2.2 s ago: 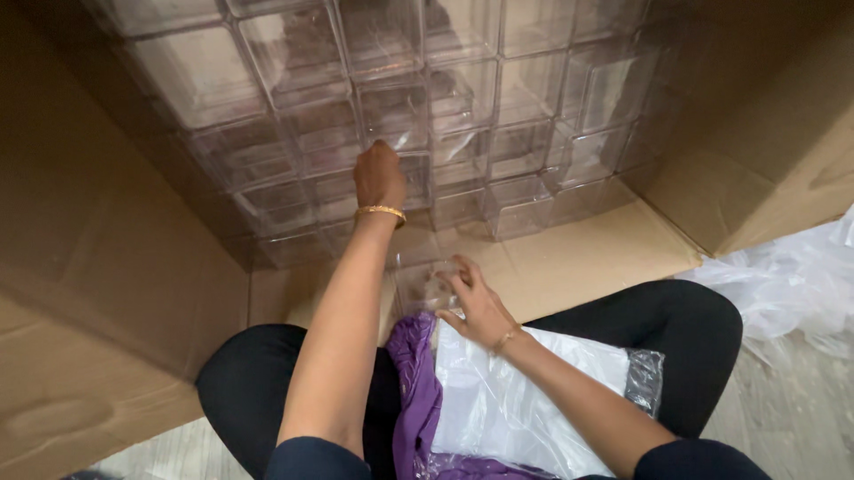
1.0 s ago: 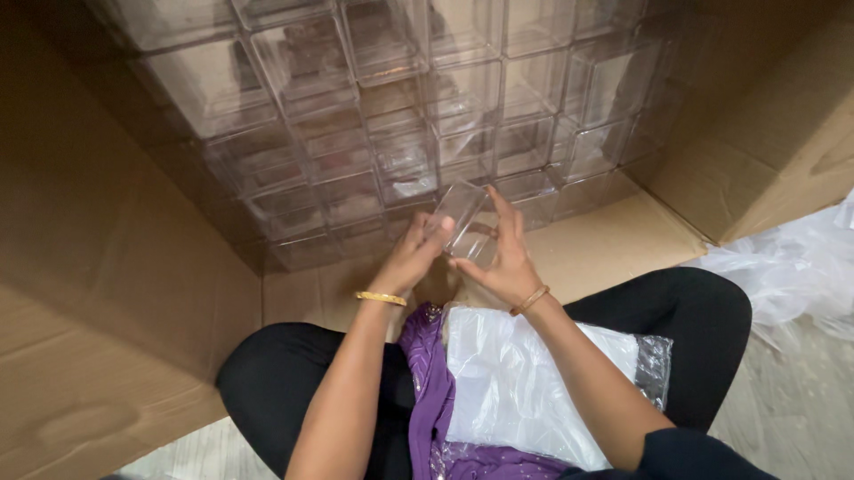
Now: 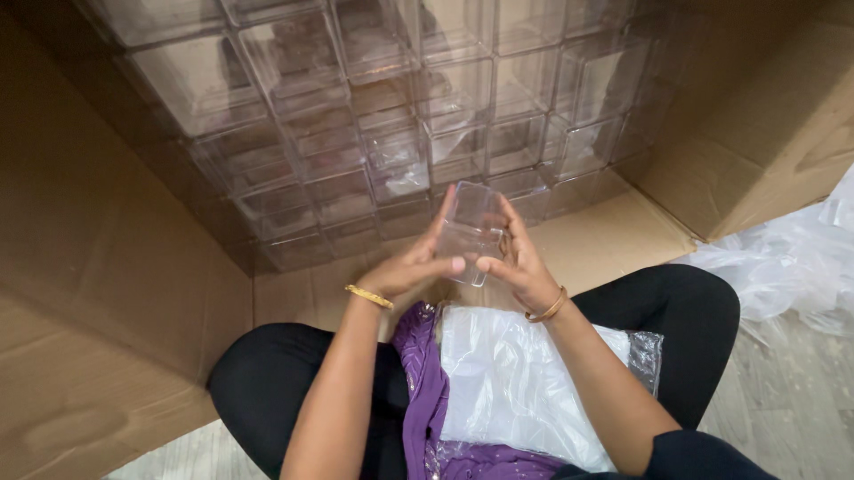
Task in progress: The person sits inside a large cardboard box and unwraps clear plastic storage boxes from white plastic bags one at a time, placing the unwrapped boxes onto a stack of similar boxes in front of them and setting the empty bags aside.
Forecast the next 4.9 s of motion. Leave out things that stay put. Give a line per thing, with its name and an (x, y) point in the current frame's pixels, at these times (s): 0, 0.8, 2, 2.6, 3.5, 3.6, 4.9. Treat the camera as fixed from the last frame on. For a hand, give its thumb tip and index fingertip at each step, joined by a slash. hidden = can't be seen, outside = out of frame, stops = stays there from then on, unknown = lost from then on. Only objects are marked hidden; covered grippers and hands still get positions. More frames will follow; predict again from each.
clear plastic box: (471, 233) (452, 236) (409, 243) (403, 236) (445, 232) stops
left hand: (458, 263)/(451, 190) (439, 217)/(457, 209) (426, 243)/(411, 198) (398, 245)/(368, 215) (432, 203)/(430, 181) (419, 201)/(431, 187) (421, 200)/(445, 208)
right hand: (477, 267)/(496, 196) (463, 284)/(477, 191) (558, 113)/(606, 42) (459, 232)/(480, 179) (449, 241)/(464, 188) (444, 240)/(466, 179) (454, 281)/(463, 188)

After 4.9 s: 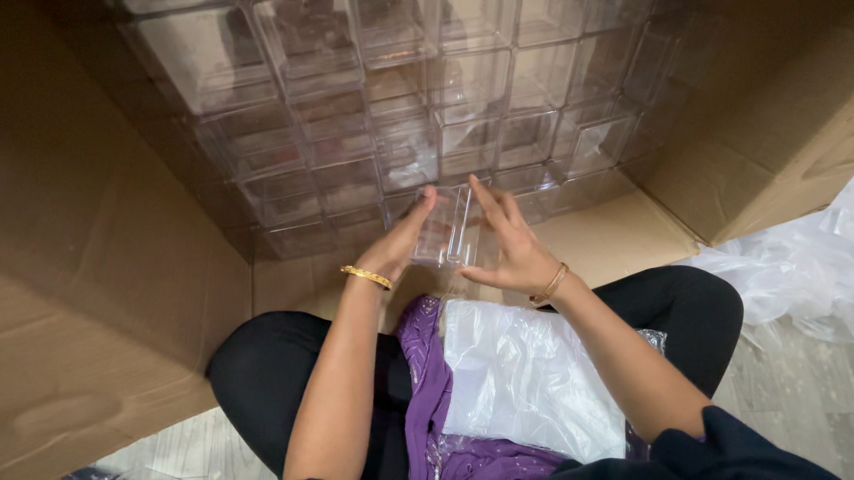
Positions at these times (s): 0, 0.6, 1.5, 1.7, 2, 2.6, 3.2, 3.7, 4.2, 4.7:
clear plastic box: (446, 225) (444, 227) (456, 240) (479, 219) (468, 211) (471, 206) (473, 215) stops
left hand: (428, 191)/(450, 201) (429, 190)/(440, 193) (439, 199)/(438, 201) (404, 195)/(396, 190) (404, 219)/(385, 201) (406, 223)/(387, 200) (451, 226)/(461, 207) (457, 224)/(464, 207) (426, 207)/(427, 191) (430, 208)/(430, 190)
right hand: (459, 275)/(472, 180) (456, 276)/(467, 180) (450, 289)/(473, 193) (454, 258)/(510, 190) (447, 231)/(493, 185) (466, 244)/(472, 227) (535, 184)/(565, 162) (628, 83)/(709, 6) (445, 189)/(491, 140) (500, 233)/(518, 201)

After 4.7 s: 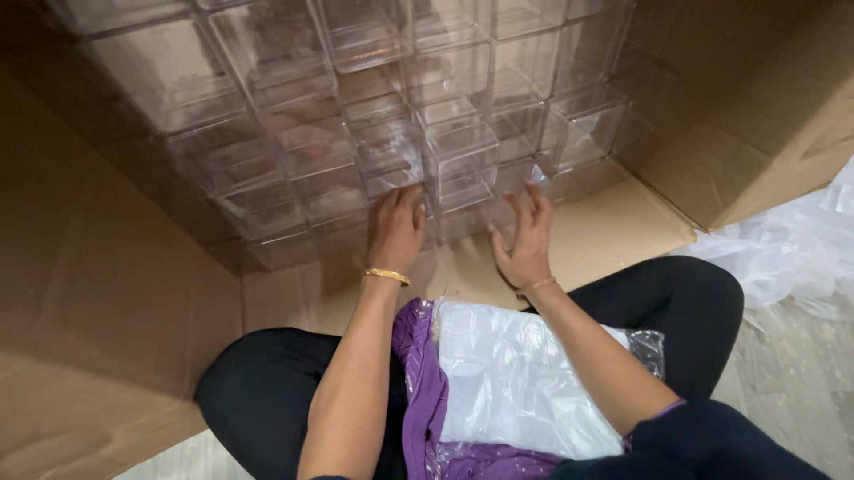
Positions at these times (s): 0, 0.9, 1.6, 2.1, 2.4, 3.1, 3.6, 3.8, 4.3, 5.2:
pack of white plastic bags: (534, 376) (512, 351) (508, 346) (508, 348) (508, 348) (512, 352) (532, 392) (519, 389) stops
white plastic bag: hidden hidden hidden hidden hidden (505, 322) (543, 277) (498, 234) (469, 289) (483, 286)
left hand: (420, 207)/(419, 188) (470, 273)/(463, 276) (467, 274)/(454, 282) (470, 276)/(455, 286) (470, 275)/(458, 285) (503, 320)/(512, 272) (505, 357)/(522, 330) (453, 273)/(466, 269) (457, 262)/(450, 245) (459, 281)/(456, 290)
right hand: (494, 228)/(510, 194) (508, 281)/(501, 267) (537, 332)/(516, 304) (522, 307)/(518, 270) (517, 303)/(517, 285) (520, 309)/(519, 293) (584, 244)/(576, 237) (554, 217)/(549, 210) (472, 250)/(464, 242) (497, 239)/(487, 236)

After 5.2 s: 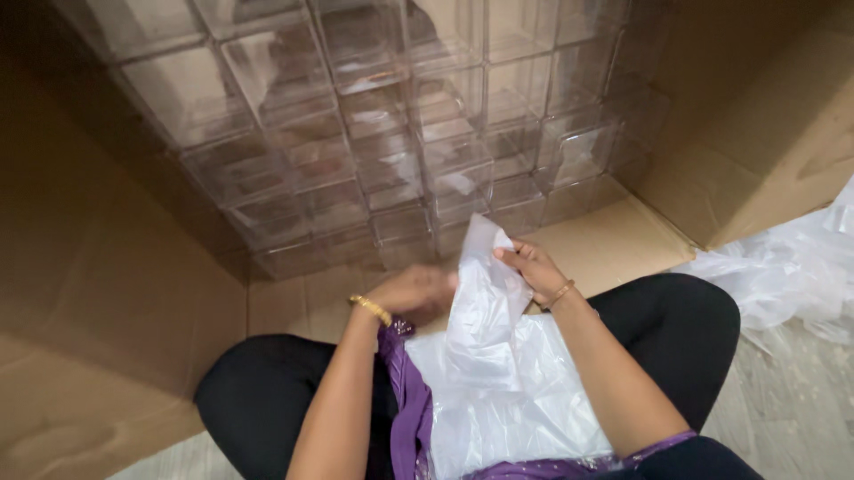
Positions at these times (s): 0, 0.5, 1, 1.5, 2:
white plastic bag: (483, 300) (478, 312) (466, 314) (463, 316) (459, 313)
left hand: (458, 293)/(456, 302) (455, 267)/(453, 266) (440, 269)/(441, 265) (446, 268)/(443, 262) (445, 246)/(435, 220)
right hand: (497, 254)/(488, 251) (478, 270)/(474, 266) stops

